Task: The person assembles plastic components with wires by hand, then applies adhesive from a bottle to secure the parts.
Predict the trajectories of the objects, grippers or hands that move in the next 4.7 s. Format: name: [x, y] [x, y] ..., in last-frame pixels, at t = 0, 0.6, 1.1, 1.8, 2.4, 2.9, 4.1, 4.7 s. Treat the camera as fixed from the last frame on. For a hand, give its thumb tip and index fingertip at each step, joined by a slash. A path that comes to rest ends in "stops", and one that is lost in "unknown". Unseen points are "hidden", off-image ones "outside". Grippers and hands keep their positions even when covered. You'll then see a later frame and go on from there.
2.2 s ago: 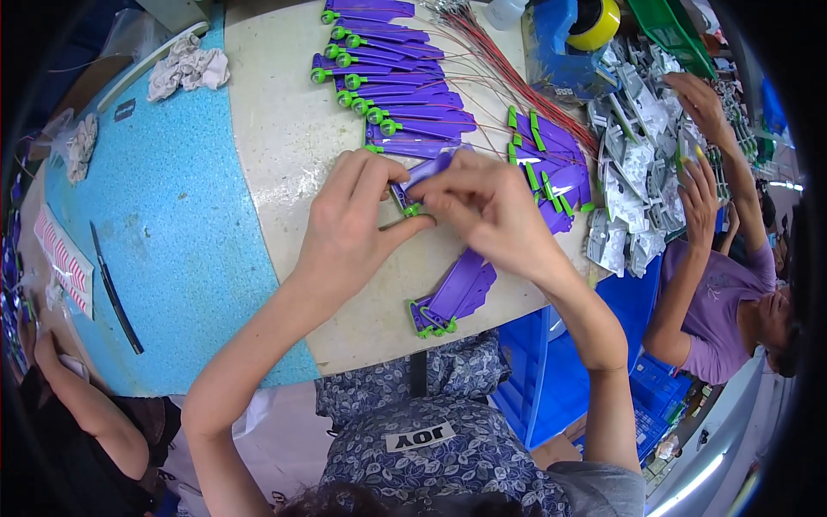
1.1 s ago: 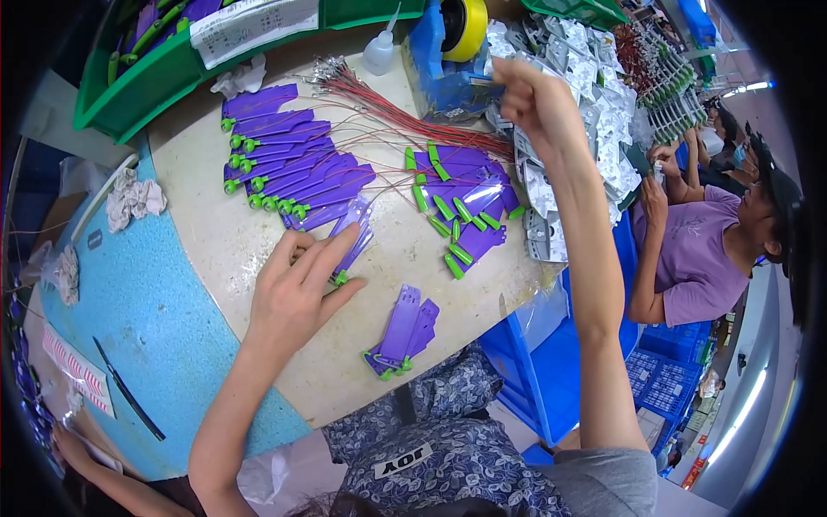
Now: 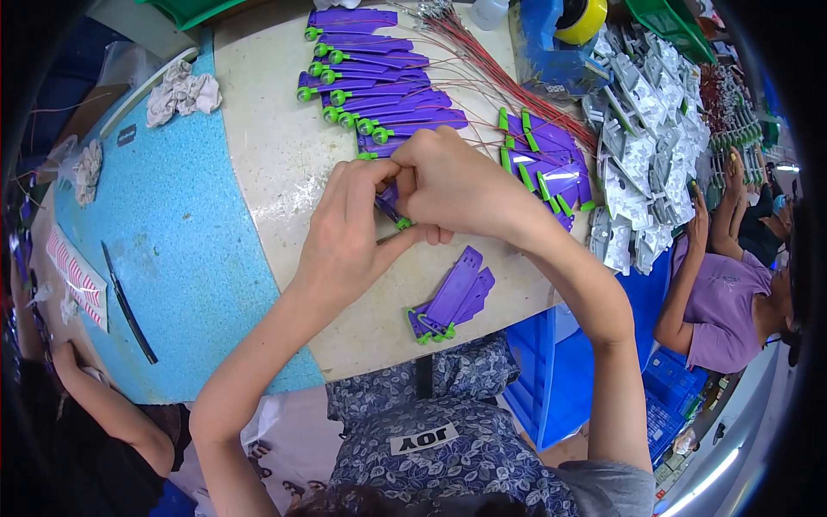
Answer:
purple plastic part with green clip: [394, 203] [388, 155] stops
purple plastic part with green clip: [452, 290] [441, 256] [409, 201] [419, 188] [421, 188] [420, 185] [391, 166] [391, 166]
purple plastic part with green clip: [473, 296] [473, 296] [473, 296] [473, 296] [473, 296] [473, 296] [401, 215] [413, 197]
left hand: [413, 229]/[396, 168] [427, 281]/[437, 254] [402, 234]/[398, 173] [406, 236]/[396, 216] [407, 239]/[385, 228] [404, 237]/[404, 209] [402, 238]/[394, 179] [410, 244]/[392, 226]
right hand: [407, 205]/[413, 203] [443, 19]/[443, 11] [413, 204]/[413, 193] [439, 184]/[448, 182] [583, 88]/[578, 103] [444, 209]/[432, 186] [413, 214]/[416, 210] [428, 193]/[438, 194]

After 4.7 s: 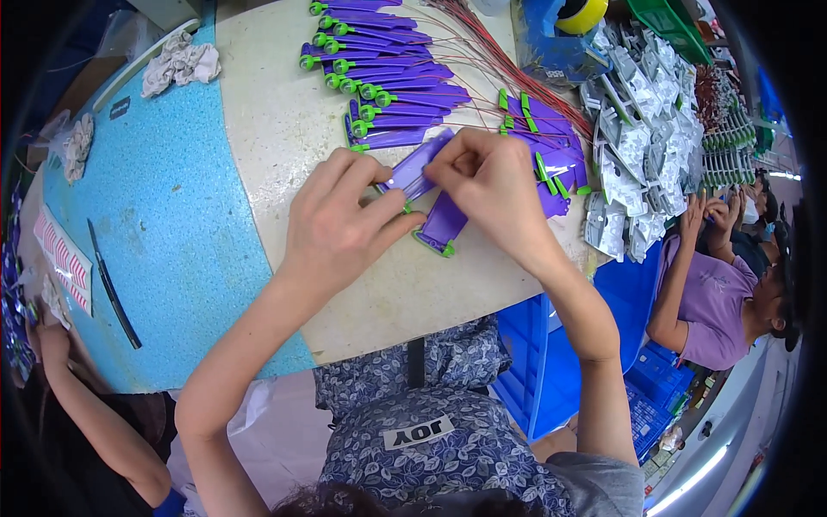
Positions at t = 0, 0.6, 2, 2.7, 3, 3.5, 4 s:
purple plastic part with green clip: [416, 169] [429, 167] [404, 157] stops
purple plastic part with green clip: [443, 222] [443, 222] [481, 205] [404, 199] [414, 194] [417, 184] [418, 185]
left hand: [407, 223]/[391, 202] [405, 226]/[380, 212] [486, 288]/[480, 237] [401, 224]/[398, 173] [408, 222]/[394, 164] [406, 228]/[394, 196] [407, 237]/[385, 215]
right hand: [428, 171]/[438, 173] [604, 57]/[590, 69] outside [424, 201]/[422, 195] [424, 223]/[415, 212] [433, 192]/[434, 184] [449, 211]/[451, 203]

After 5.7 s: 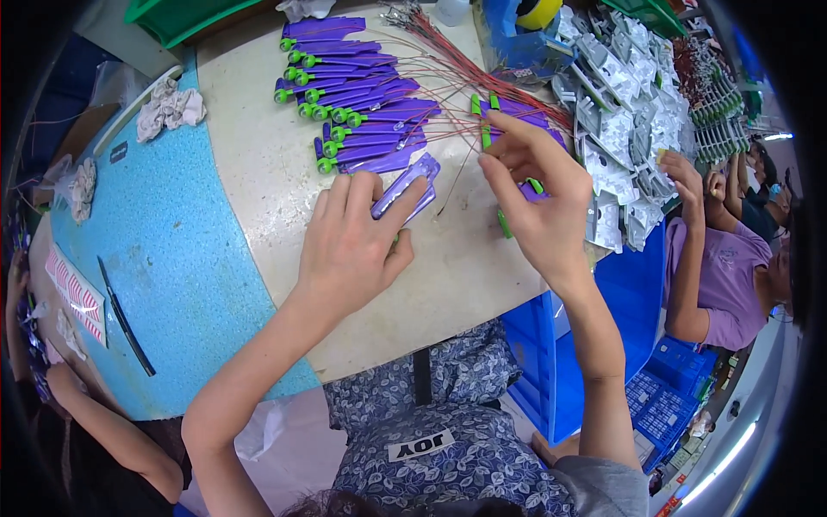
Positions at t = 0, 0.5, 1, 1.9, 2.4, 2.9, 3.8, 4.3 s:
translucent glue bottle: [452, 10] [452, 10] [459, 23] [440, 106] [463, 120] [444, 121] [453, 121] [465, 124]
purple plastic part with green clip: [404, 190] [359, 201] hidden hidden hidden hidden hidden hidden
purple plastic part with green clip: [323, 28] [328, 29] [347, 150] [336, 132] [334, 121] [319, 85] stops
purple plastic part with green clip: hidden hidden hidden [366, 170] [366, 170] [335, 137] [320, 90] [320, 90]
purple plastic part with green clip: hidden hidden hidden hidden hidden [370, 161] [343, 143] [341, 142]
left hand: [391, 236]/[414, 187] [354, 99]/[333, 54] [384, 207]/[355, 154] [327, 160]/[306, 91] [333, 171]/[321, 115] [313, 173]/[302, 140] [321, 176]/[306, 145] [320, 177]/[307, 139]
right hand: [483, 164]/[484, 134] [547, 89]/[538, 69] [444, 36]/[451, 21] [422, 108]/[434, 106] [444, 125]/[456, 122] [424, 124]/[435, 121] [427, 123]/[441, 119] [436, 125]/[449, 121]

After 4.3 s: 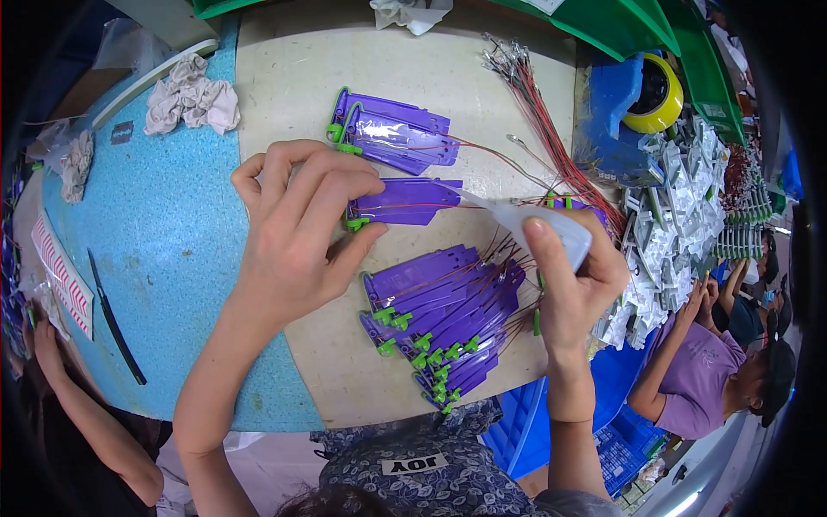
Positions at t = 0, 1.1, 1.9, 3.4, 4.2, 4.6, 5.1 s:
translucent glue bottle: [548, 233] [522, 75] [520, 71] [570, 264] [539, 274] [531, 275] [554, 267]
crumpled white tissue: [410, 13] [412, 4] hidden [564, 128] stops
purple plastic part with green clip: [406, 202] [420, 212] [401, 142] stops
purple plastic part with green clip: hidden hidden hidden [433, 267] [400, 229] [394, 199] [394, 199]
purple plastic part with green clip: hidden hidden hidden hidden [401, 288] [401, 251] [400, 252]
left hand: [369, 228]/[369, 190] [384, 235]/[378, 208] [395, 269]/[403, 235] [390, 298]/[390, 252] [362, 265]/[368, 239] [362, 275]/[366, 248] [364, 276]/[368, 244]
right hand: [520, 224]/[531, 218] [428, 64]/[414, 41] [514, 76]/[538, 43] [545, 259]/[548, 253] [517, 275]/[525, 267] [501, 275]/[512, 261] [528, 263]/[534, 254]

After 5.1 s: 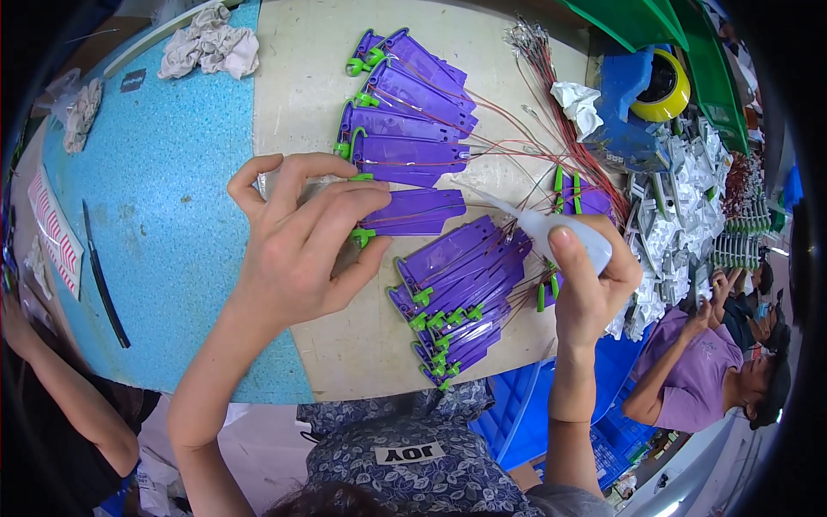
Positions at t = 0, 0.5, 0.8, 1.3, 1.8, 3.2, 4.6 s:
translucent glue bottle: [566, 240] [553, 268] [575, 266] [549, 245] [578, 280] [543, 241] [589, 298]
purple plastic part with green clip: [446, 252] [446, 252] [446, 252] [416, 211] hidden hidden hidden
purple plastic part with green clip: hidden hidden hidden [435, 268] [439, 231] hidden hidden
left hand: [371, 236]/[379, 199] [370, 232]/[380, 196] [389, 273]/[403, 247] [366, 234]/[374, 203] [381, 268]/[383, 240] [389, 235]/[390, 203] [436, 292]/[421, 262]
right hand: [541, 231]/[547, 224] [521, 260]/[530, 248] [550, 259]/[553, 252] [521, 242]/[529, 236] [556, 268]/[559, 262] [517, 238]/[529, 229] [574, 287]/[574, 276]

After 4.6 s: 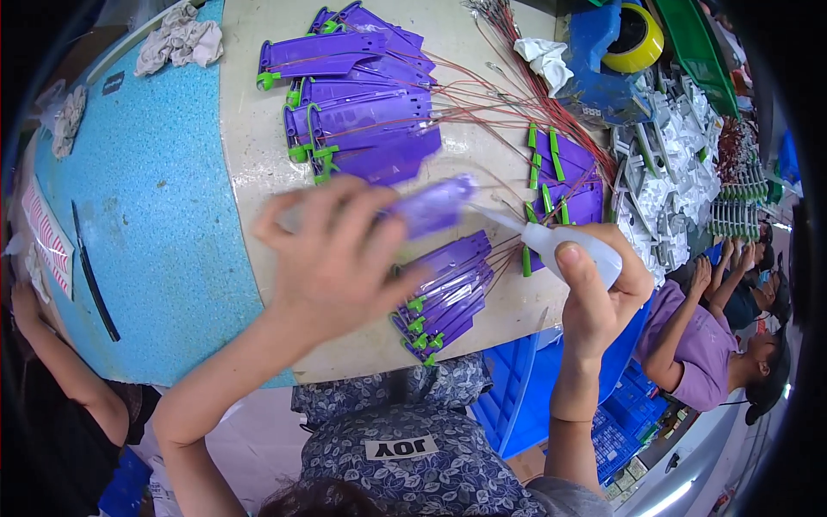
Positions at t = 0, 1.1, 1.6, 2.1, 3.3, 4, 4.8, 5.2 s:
translucent glue bottle: [575, 253] [519, 251] [560, 284] [527, 286] [557, 318] [559, 322] [543, 352] [471, 345]
purple plastic part with green clip: hidden hidden hidden [403, 243] [381, 207] stops
purple plastic part with green clip: hidden hidden hidden hidden [418, 276] [406, 263] stops
purple plastic part with green clip: hidden hidden hidden hidden [444, 319] [449, 318] [413, 313] [413, 312]
purple plastic part with green clip: [426, 209] [376, 169] [376, 169] hidden hidden hidden hidden hidden
purple plastic part with green clip: [446, 261] [409, 225] [400, 217] [400, 217] hidden hidden hidden hidden
left hand: [412, 260]/[392, 228] [372, 248]/[366, 226] [391, 295]/[386, 274] [373, 265]/[369, 241] [400, 303]/[385, 295] [419, 354]/[418, 337] [378, 324]/[381, 305] [279, 297]/[269, 278]
right hand: [555, 239]/[555, 229] [490, 247]/[502, 239] [531, 280]/[538, 267] [499, 278]/[511, 264] [528, 313]/[536, 296] [533, 320]/[542, 308] [509, 351]/[525, 338] [438, 349]/[456, 332]

